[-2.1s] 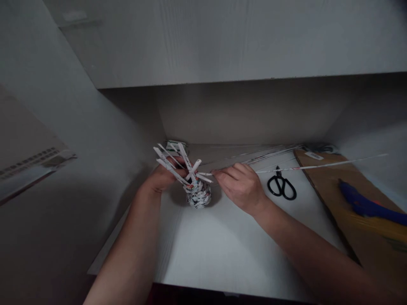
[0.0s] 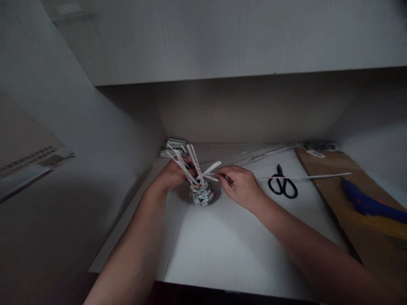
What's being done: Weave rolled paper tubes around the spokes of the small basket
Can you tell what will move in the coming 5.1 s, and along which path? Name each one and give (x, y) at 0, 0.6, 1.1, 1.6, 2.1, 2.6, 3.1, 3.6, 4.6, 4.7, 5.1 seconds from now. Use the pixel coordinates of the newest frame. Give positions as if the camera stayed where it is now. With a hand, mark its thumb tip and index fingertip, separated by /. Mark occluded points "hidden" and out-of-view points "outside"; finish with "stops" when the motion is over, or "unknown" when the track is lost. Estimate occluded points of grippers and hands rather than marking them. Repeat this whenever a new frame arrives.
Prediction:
long rolled paper tube: (280, 178) (281, 178) (281, 177) (282, 178) (282, 177) (282, 177) (285, 181) (285, 181) (285, 176) (285, 174) (278, 166)
left hand: (201, 172)/(202, 172) (202, 173)/(202, 172) (202, 173)/(202, 172) (205, 171)/(205, 172) (206, 172)/(206, 173) (206, 173)/(206, 174) (210, 177)/(211, 176) (212, 177)/(212, 177) (206, 175)/(206, 174) (206, 174)/(204, 174) (207, 172)/(207, 171)
right hand: (219, 176)/(215, 176) (219, 176)/(213, 176) (220, 175)/(216, 174) (220, 176)/(215, 176) (221, 176)/(215, 176) (222, 176)/(215, 176) (216, 178)/(214, 181) (219, 175)/(221, 183) (222, 170)/(222, 173) (219, 173)/(220, 173) (213, 174)/(212, 177)

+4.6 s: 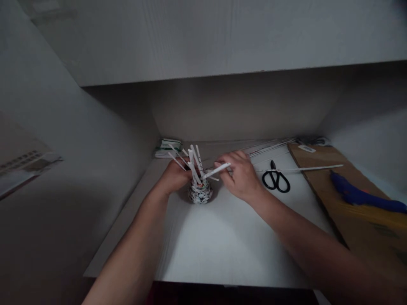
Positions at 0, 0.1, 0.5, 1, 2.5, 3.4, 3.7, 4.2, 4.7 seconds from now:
small woven paper basket: (200, 191) (200, 190) (202, 190) (206, 189) (213, 193) (215, 193) (215, 192) (218, 191) (216, 188)
long rolled paper tube: (277, 171) (276, 169) (270, 161) (262, 151) (262, 155) (262, 152) (263, 152) (266, 152) (293, 148)
right hand: (217, 168)/(216, 170) (213, 171)/(214, 171) (208, 173)/(206, 175) (215, 172)/(209, 170) (224, 181)/(223, 179) (225, 173)/(230, 174) (225, 172)/(226, 175) (225, 174)/(227, 174) (226, 179)/(222, 175)

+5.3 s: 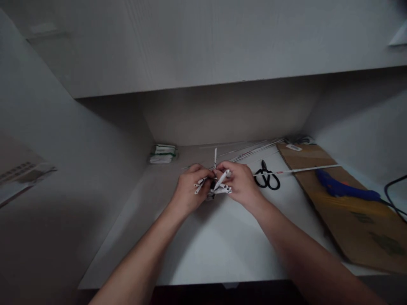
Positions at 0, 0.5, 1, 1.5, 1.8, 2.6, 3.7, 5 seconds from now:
small woven paper basket: (212, 189) (209, 187) (209, 188) (205, 189) (203, 188) (205, 185) (205, 185) (201, 182)
long rolled paper tube: (280, 173) (276, 171) (275, 170) (263, 157) (260, 161) (297, 185) (292, 179) (266, 170)
left hand: (207, 180)/(216, 178) (203, 178)/(213, 176) (207, 179)/(209, 172) (204, 179)/(208, 176) (202, 178)/(204, 180) (203, 173)/(203, 177) (206, 175)/(206, 173) (194, 168)/(196, 166)
right hand: (215, 172)/(216, 176) (210, 168)/(209, 171) (211, 169)/(209, 170) (211, 179)/(200, 177) (208, 177)/(200, 175) (210, 172)/(210, 173) (210, 173)/(208, 172) (358, 201)/(341, 184)

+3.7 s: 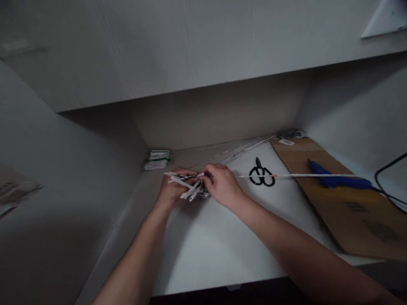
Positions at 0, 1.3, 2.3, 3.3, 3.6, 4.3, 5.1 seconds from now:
blue hot glue gun: (331, 180) (335, 181) (224, 176) (215, 183) (207, 188) (207, 192) (292, 189)
long rolled paper tube: (283, 175) (259, 168) (273, 171) (280, 171) (279, 172) (276, 173) (249, 175)
left hand: (199, 178)/(199, 176) (188, 171)/(189, 170) (196, 176)/(195, 174) (195, 178)/(197, 174) (195, 177)/(198, 174) (196, 178)/(198, 175) (193, 177)/(192, 174)
right hand: (203, 176)/(201, 175) (351, 190)/(334, 175) (231, 184)/(233, 187) (233, 186)/(242, 193) (230, 188)/(239, 193) (230, 191)/(240, 194) (310, 184)/(300, 175)

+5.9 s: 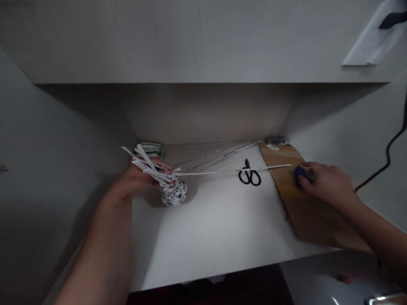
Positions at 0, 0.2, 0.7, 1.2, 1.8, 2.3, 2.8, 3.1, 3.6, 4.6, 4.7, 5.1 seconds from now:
small woven paper basket: (173, 191) (174, 194) (172, 174) (170, 170) (169, 171) (169, 176) (169, 181) (167, 181) (169, 183) stops
blue hot glue gun: (304, 175) (294, 172) stops
long rolled paper tube: (232, 171) (232, 171) (222, 156) (222, 155) (230, 156) (233, 157) stops
long rolled paper tube: hidden hidden (219, 161) (222, 157) (214, 159) (213, 153) (214, 154) (214, 154) (218, 157) (221, 157) stops
left hand: (171, 172)/(172, 170) (175, 175)/(175, 173) (168, 158)/(166, 157) stops
right hand: (298, 177)/(302, 167) (263, 174)/(258, 163) (207, 180)/(203, 182) (188, 179)/(187, 177) (187, 169)/(181, 169) (200, 157)/(191, 158) (200, 158)/(192, 159) (201, 159)/(193, 160) (195, 164)/(193, 166) (195, 166)/(196, 170) stops

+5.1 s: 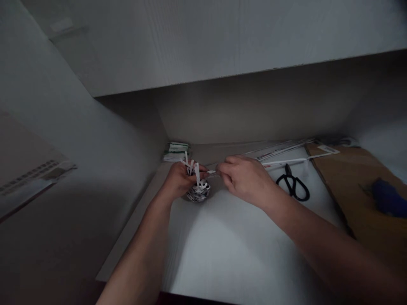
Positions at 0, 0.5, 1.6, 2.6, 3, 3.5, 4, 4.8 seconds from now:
small woven paper basket: (198, 189) (200, 189) (200, 190) (199, 189) (200, 190) (202, 189) (204, 193) (206, 193)
long rolled paper tube: (256, 165) (257, 174) (256, 172) (256, 171) (258, 173) (258, 173) (259, 176) (260, 175)
right hand: (224, 172)/(224, 177) (222, 172)/(218, 175) (221, 172)/(217, 173) (220, 173)/(217, 172) (220, 173)/(216, 174) (216, 177)/(213, 171) (219, 174)/(216, 172) (222, 171)/(216, 173)

